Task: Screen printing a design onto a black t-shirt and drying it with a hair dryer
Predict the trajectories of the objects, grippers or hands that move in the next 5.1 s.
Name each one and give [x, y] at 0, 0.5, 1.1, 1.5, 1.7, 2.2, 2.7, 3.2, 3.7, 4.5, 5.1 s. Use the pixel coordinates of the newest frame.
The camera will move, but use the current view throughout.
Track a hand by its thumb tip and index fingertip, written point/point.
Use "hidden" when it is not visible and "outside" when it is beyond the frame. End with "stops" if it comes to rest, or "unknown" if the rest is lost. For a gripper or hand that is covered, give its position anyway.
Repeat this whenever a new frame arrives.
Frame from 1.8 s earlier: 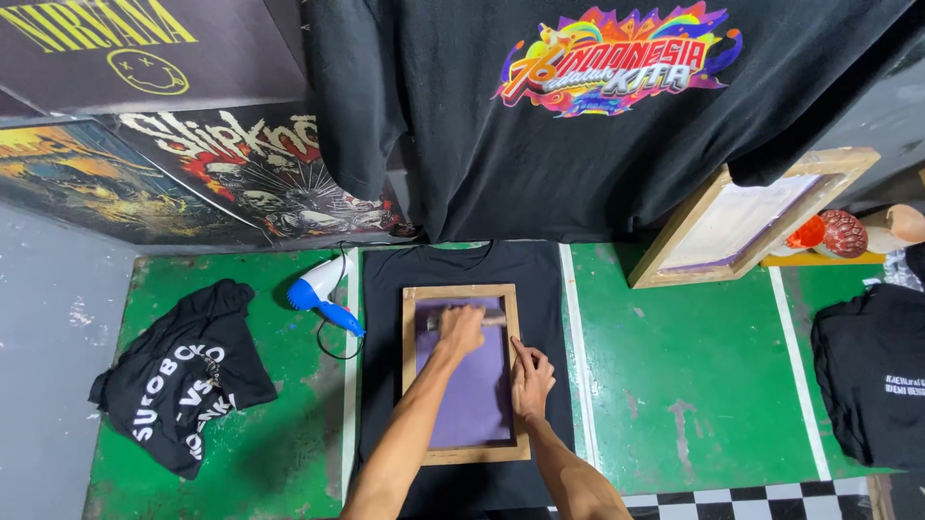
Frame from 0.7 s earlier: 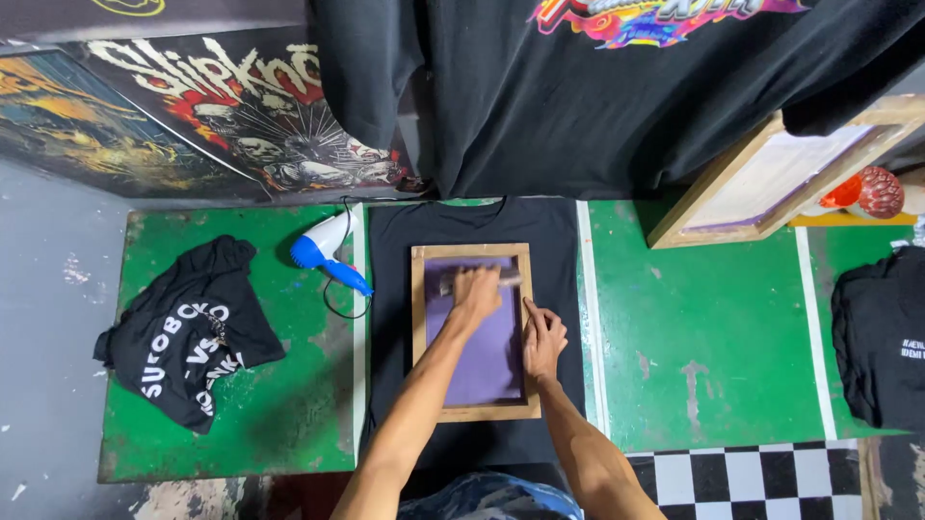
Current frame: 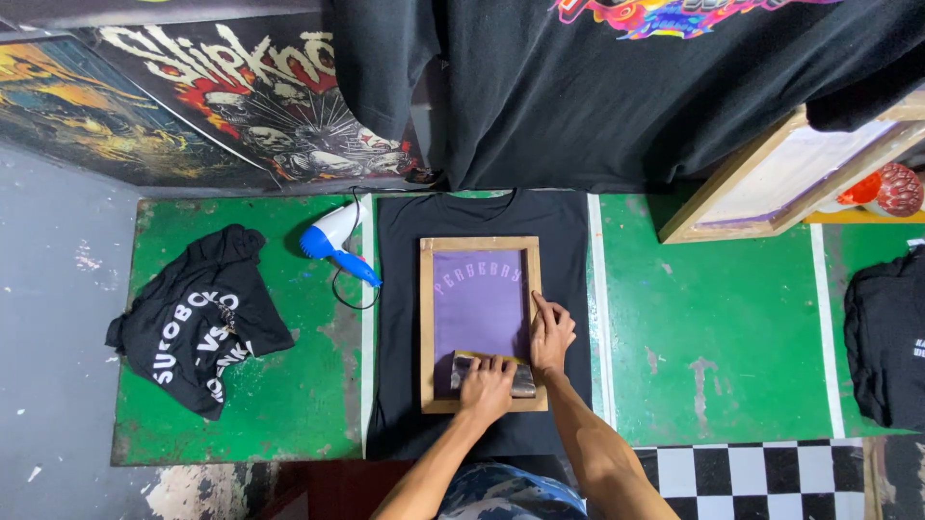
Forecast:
squeegee with yellow blade: [493, 374] [495, 270] [493, 357] [488, 315] [493, 264] [490, 370] [483, 314] [478, 282] stops
left hand: [505, 388]/[509, 366] [514, 278]/[507, 270] [509, 364]/[506, 349] [507, 323]/[502, 318] [512, 271]/[507, 265] [506, 381]/[506, 356] [496, 325]/[499, 316] [480, 313]/[492, 271] [469, 396]/[465, 369] [459, 413]/[456, 396] [458, 412]/[456, 396]
right hand: [541, 316]/[533, 295] [543, 319]/[533, 298] [542, 319]/[533, 296] [543, 321]/[533, 297] [542, 321]/[534, 297] [542, 321]/[533, 296] [540, 322]/[532, 296] [542, 321]/[534, 297] [523, 337]/[528, 313] [519, 416]/[518, 393] [525, 415]/[521, 393]

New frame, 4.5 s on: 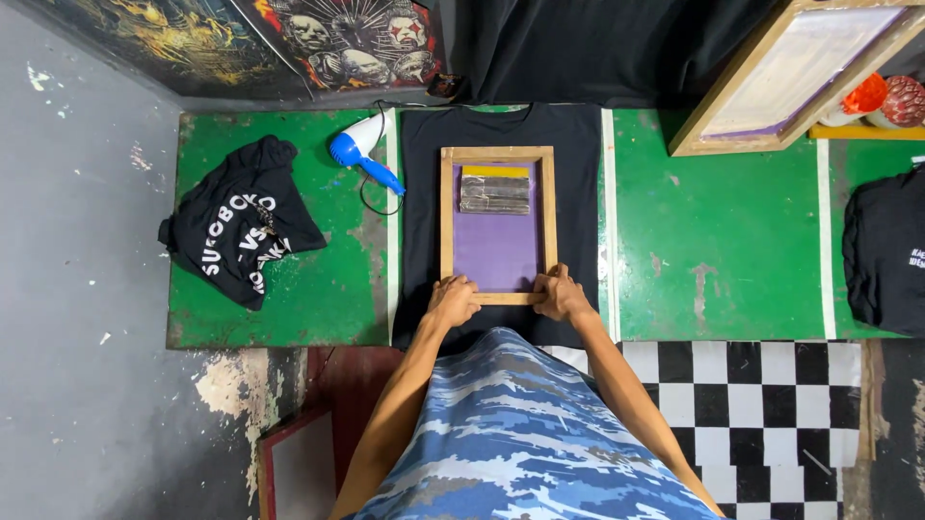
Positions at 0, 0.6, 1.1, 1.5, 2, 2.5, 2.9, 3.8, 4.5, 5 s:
wooden screen frame with purple mesh: [499, 225] [501, 219] [500, 217] [496, 219] [504, 216] [498, 216] [557, 217] [690, 246] [712, 227] [712, 227]
blue and white hair dryer: [357, 146] [357, 146] [357, 146] [357, 146] [357, 146] [357, 146] [357, 146] [357, 146] [357, 146] [356, 123]
left hand: [478, 308]/[476, 294] [480, 299]/[478, 287] [477, 298]/[476, 286] [475, 293]/[477, 288] [467, 228]/[465, 225] [451, 214]/[432, 204] [503, 225]/[489, 224] [630, 243]/[609, 239] [590, 232]/[575, 230] [407, 172]/[402, 173]
right hand: [535, 312]/[535, 292] [543, 303]/[540, 284] [539, 302]/[538, 285] [529, 302]/[532, 286] [550, 246]/[556, 243] [536, 226]/[557, 207] [597, 227]/[613, 207] [718, 251]/[730, 238] [706, 232]/[717, 223] [613, 212]/[615, 194]

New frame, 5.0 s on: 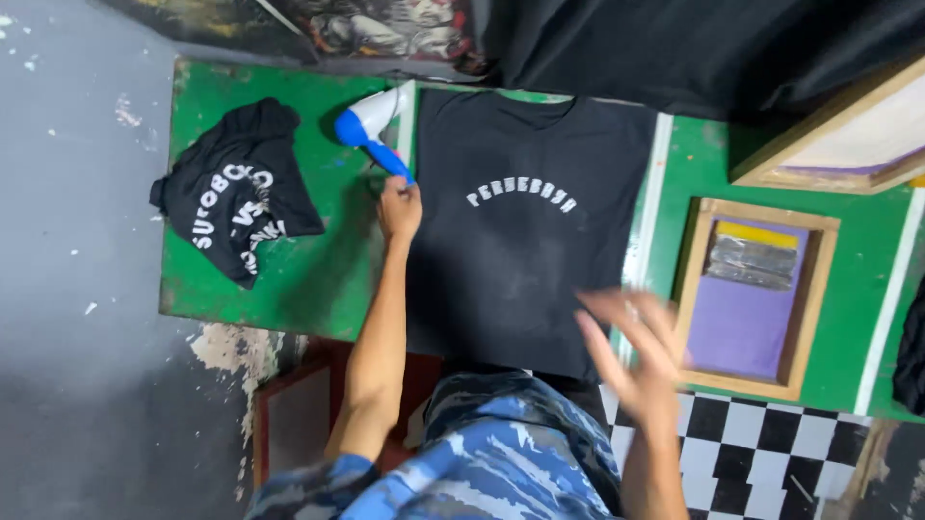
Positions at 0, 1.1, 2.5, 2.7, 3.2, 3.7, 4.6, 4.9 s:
blue and white hair dryer: [366, 124] [405, 152] [425, 203] [435, 215] [403, 190] [400, 181] [441, 221] [394, 175]
left hand: [410, 184]/[407, 182] [402, 178]/[391, 159] [429, 225]/[422, 230] [442, 233]/[431, 237] [415, 217]/[406, 225] [415, 207]/[403, 221] [457, 251]/[442, 261] [408, 205]/[395, 214]
right hand: [579, 317]/[583, 302] [625, 303]/[629, 290] [495, 233]/[502, 223] [462, 249]/[478, 226] [437, 255]/[453, 223] [439, 244]/[458, 213] [452, 246]/[462, 211] [457, 266]/[470, 234]

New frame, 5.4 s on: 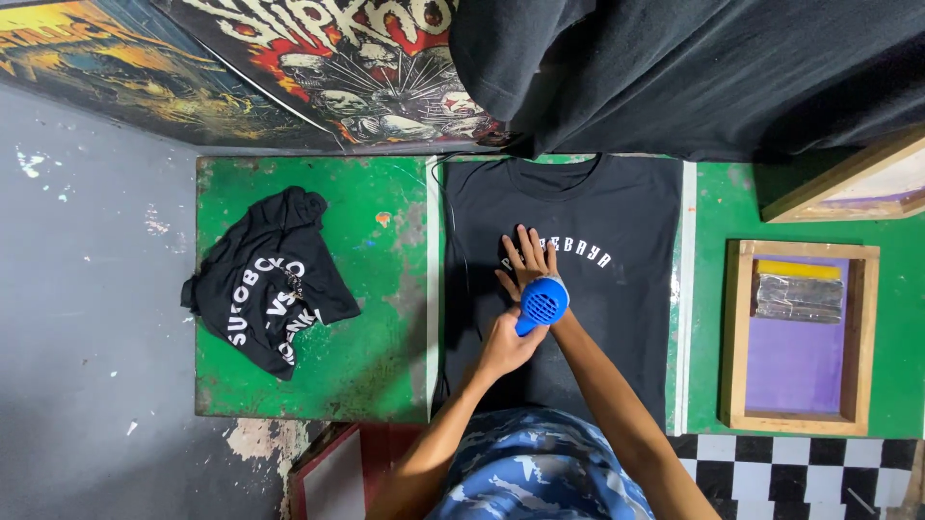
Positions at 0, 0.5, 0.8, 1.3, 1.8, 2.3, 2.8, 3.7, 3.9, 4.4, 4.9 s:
blue and white hair dryer: [543, 302] [448, 256] [497, 278] [526, 293] [468, 258] [518, 293] [421, 250] [434, 256] [439, 259] [502, 330] [487, 253]
left hand: [549, 322]/[531, 329] [458, 275]/[448, 292] [511, 298]/[492, 315] [533, 314]/[516, 324] [479, 273]/[470, 290] [526, 314]/[509, 326] [435, 266]/[430, 283] [448, 272]/[440, 287] [455, 277]/[449, 291] [518, 346]/[511, 356] [502, 270]/[499, 280]
right hand: [497, 274]/[504, 237] [518, 312]/[524, 277] [498, 295]/[504, 256] [503, 287]/[505, 254] [495, 305]/[497, 270] [520, 293]/[532, 247] [508, 319]/[513, 284] [503, 321]/[510, 285] [495, 304]/[503, 269] [500, 303]/[504, 267] [498, 320]/[505, 280]

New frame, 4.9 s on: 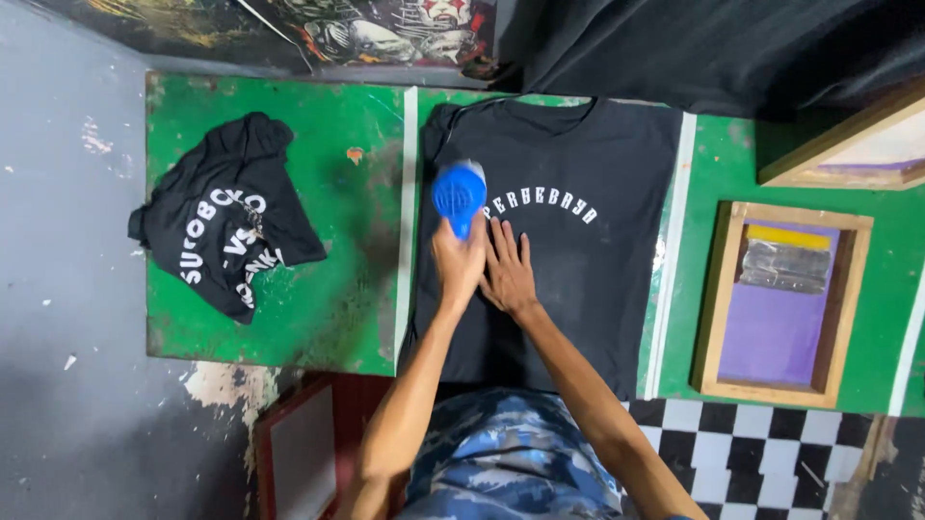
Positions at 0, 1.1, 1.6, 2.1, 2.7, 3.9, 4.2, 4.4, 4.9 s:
blue and white hair dryer: [460, 194] [479, 251] [496, 216] [466, 253] [487, 197] [488, 223] [473, 263] [491, 237] [491, 226]
left hand: [475, 213]/[471, 225] [493, 270]/[486, 284] [502, 252]/[494, 263] [482, 270]/[477, 283] [499, 219]/[494, 225] [499, 246]/[493, 255] [484, 281]/[479, 295] [503, 255]/[496, 270] [505, 248]/[497, 261]
right hand: [471, 272]/[481, 231] [496, 247]/[508, 205] [494, 243]/[495, 236] [508, 242]/[524, 205] [485, 258]/[487, 220] [498, 251]/[507, 209] [510, 238]/[529, 202] [494, 245]/[503, 206] [499, 243]/[511, 201]

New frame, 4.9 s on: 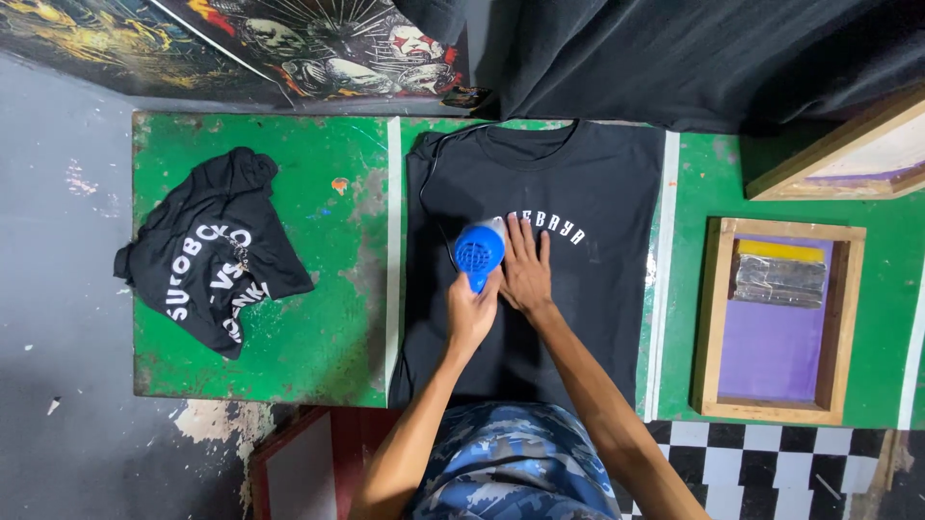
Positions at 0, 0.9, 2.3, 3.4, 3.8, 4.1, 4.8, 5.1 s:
blue and white hair dryer: [480, 250] [499, 226] [505, 285] [508, 261] [542, 227] [512, 262] [550, 198] [513, 240]
left hand: [495, 272]/[488, 284] [510, 250]/[505, 260] [513, 311]/[507, 316] [519, 287]/[510, 285] [551, 255]/[535, 243] [522, 287]/[517, 290] [569, 232]/[541, 219] [523, 266]/[518, 266]
right hand: [491, 265]/[500, 224] [492, 266]/[494, 230] [506, 261]/[525, 224] [512, 256]/[519, 218] [520, 266]/[523, 246] [514, 274]/[532, 231] [512, 263]/[526, 225] [518, 265]/[538, 223]

